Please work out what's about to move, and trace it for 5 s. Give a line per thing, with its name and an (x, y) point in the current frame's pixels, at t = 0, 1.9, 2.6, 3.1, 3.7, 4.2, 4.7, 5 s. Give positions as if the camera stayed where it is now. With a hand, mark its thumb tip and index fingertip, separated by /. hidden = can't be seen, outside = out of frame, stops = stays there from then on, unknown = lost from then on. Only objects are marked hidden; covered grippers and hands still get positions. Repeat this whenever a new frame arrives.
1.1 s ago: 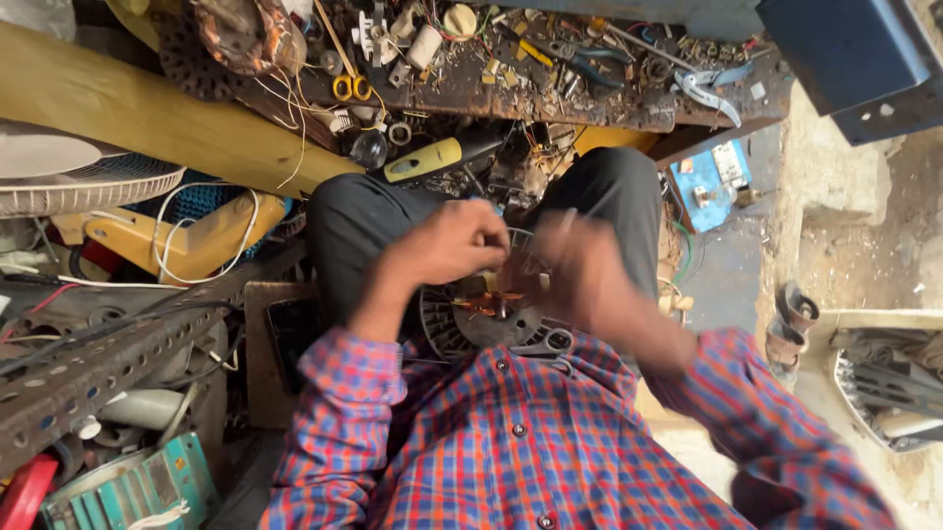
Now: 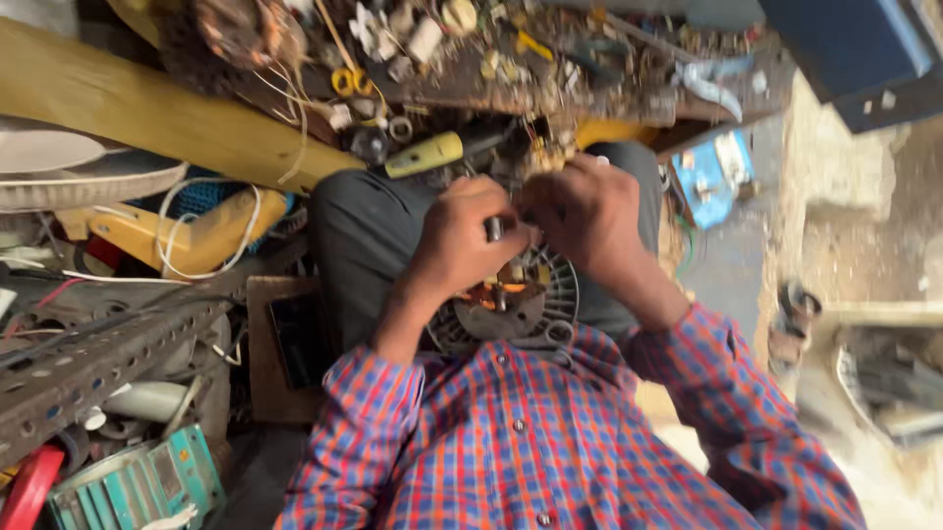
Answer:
thin copper wire: (522, 221) (616, 231) stops
left hand: (519, 239)/(510, 227) (522, 341)/(529, 303) (516, 323)/(523, 283) (529, 344)/(535, 302) (510, 353)/(516, 311) (480, 381)/(492, 340) (449, 397)/(468, 356) (413, 378)/(431, 353)
right hand: (522, 232)/(524, 227) (522, 413)/(482, 395) (476, 366)/(457, 332) (446, 393)/(429, 356) (621, 501)/(582, 462) (617, 507)/(580, 464) (592, 447)/(566, 407) (560, 350)/(563, 344)

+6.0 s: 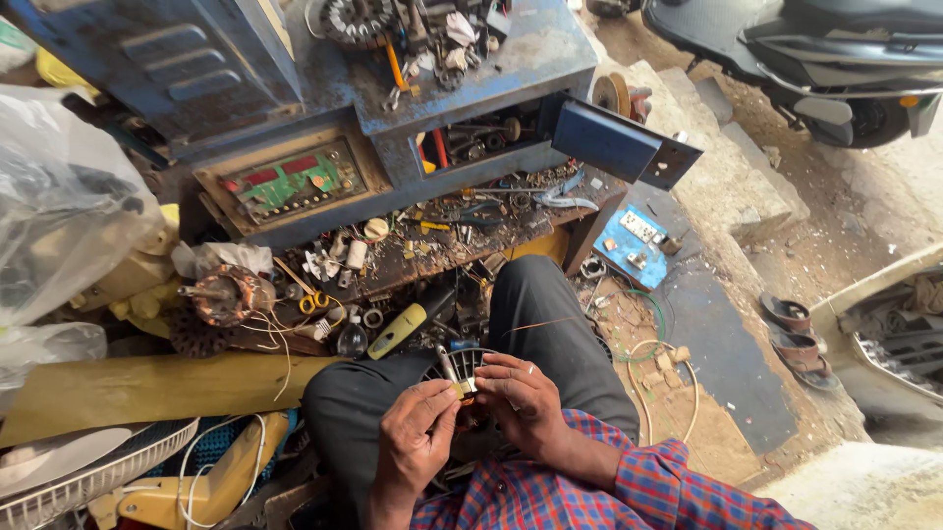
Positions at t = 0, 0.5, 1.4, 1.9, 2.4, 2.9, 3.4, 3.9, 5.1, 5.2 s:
thin copper wire: (539, 324) (539, 324) (528, 326) (480, 371) (494, 369) (511, 368) (472, 349) (463, 350) (459, 346) (478, 349)
left hand: (458, 402)/(453, 392) (454, 396)/(451, 387) (463, 401)/(454, 392) (466, 402)/(456, 389) (471, 426)/(477, 398) (468, 391)/(467, 369) (477, 359)/(458, 359) (444, 378)/(446, 363) (445, 374)/(449, 375) (478, 363)/(462, 361)
right hand: (480, 394)/(477, 378) (477, 390)/(474, 375) (479, 386)/(479, 378) (480, 381)/(481, 372) (511, 378)/(495, 377) (520, 361)/(520, 357) (483, 338)/(484, 333) (489, 339)/(490, 334) (477, 343)/(475, 331) (481, 342)/(482, 333)

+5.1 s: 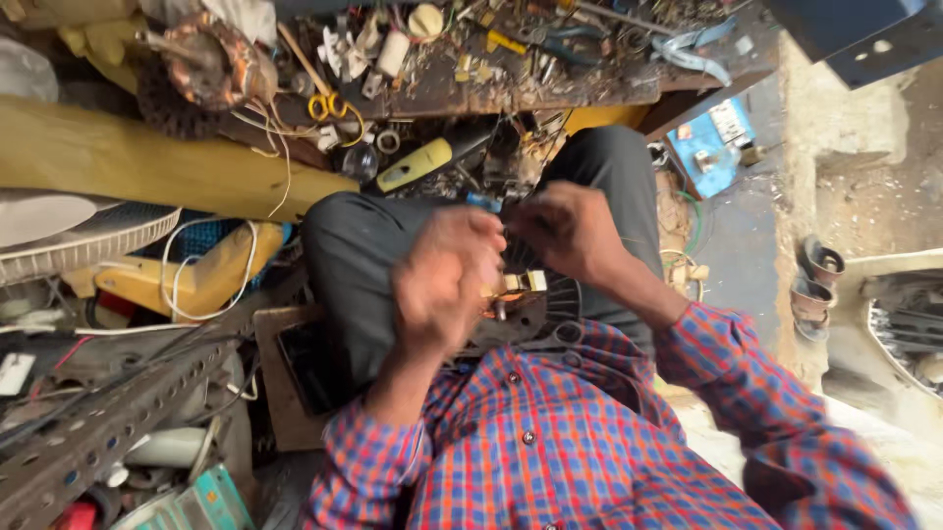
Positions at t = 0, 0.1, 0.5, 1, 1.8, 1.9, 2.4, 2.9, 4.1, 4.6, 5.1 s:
thin copper wire: (508, 224) (523, 228) (571, 245) (510, 230) (544, 243) (548, 245) (528, 277) (510, 307) (506, 308) (504, 225) (521, 209)
left hand: (488, 258)/(491, 257) (517, 244)/(498, 236) (538, 310)/(535, 306) (500, 258)/(494, 251) (510, 285)/(505, 274) (517, 310)/(508, 308) (512, 285)/(515, 273) (511, 272)/(514, 260) (505, 266)/(507, 257) (510, 256)/(489, 243) (498, 223)/(497, 217)
right hand: (521, 219)/(523, 204) (526, 219)/(531, 209) (601, 238)/(609, 226) (524, 263)/(527, 257) (563, 316)/(555, 310) (558, 254)/(556, 245) (561, 330)/(549, 328) (536, 323)/(540, 323) (535, 321)/(538, 319) (521, 256)/(521, 249) (527, 203)/(531, 199)

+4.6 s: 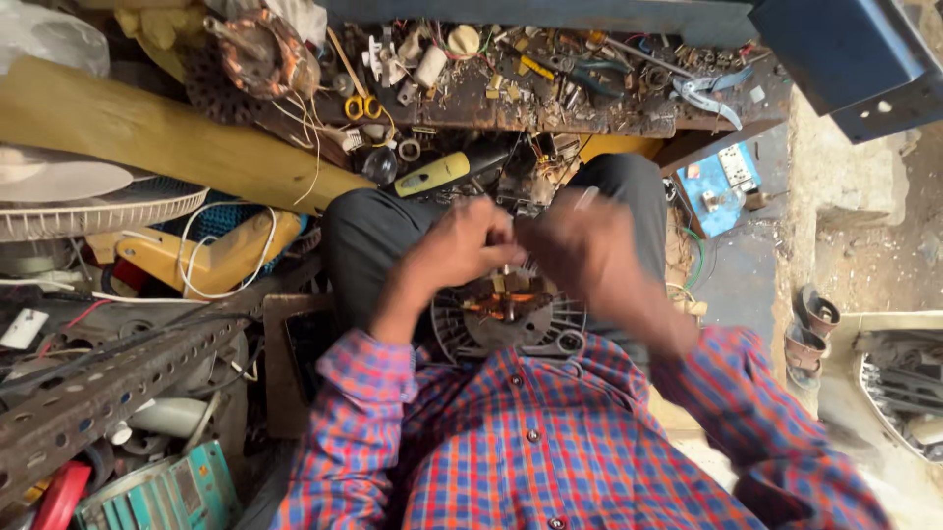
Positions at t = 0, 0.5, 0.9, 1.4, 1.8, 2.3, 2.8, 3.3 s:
thin copper wire: (517, 236) (536, 221) (558, 271) (536, 243) (519, 221) (526, 232) (549, 349) (514, 228)
left hand: (521, 265)/(502, 251) (515, 231)/(513, 226) (522, 310)/(522, 302) (505, 258)/(513, 250) (520, 242)/(491, 235) (520, 249)/(509, 239) (508, 306)/(527, 298) (522, 245)/(498, 242)
right hand: (531, 267)/(531, 260) (541, 217)/(545, 215) (566, 280)/(570, 271) (549, 358)/(539, 345) (531, 243)/(531, 229) (541, 225)/(549, 216) (573, 384)/(563, 366) (527, 223)/(530, 217)

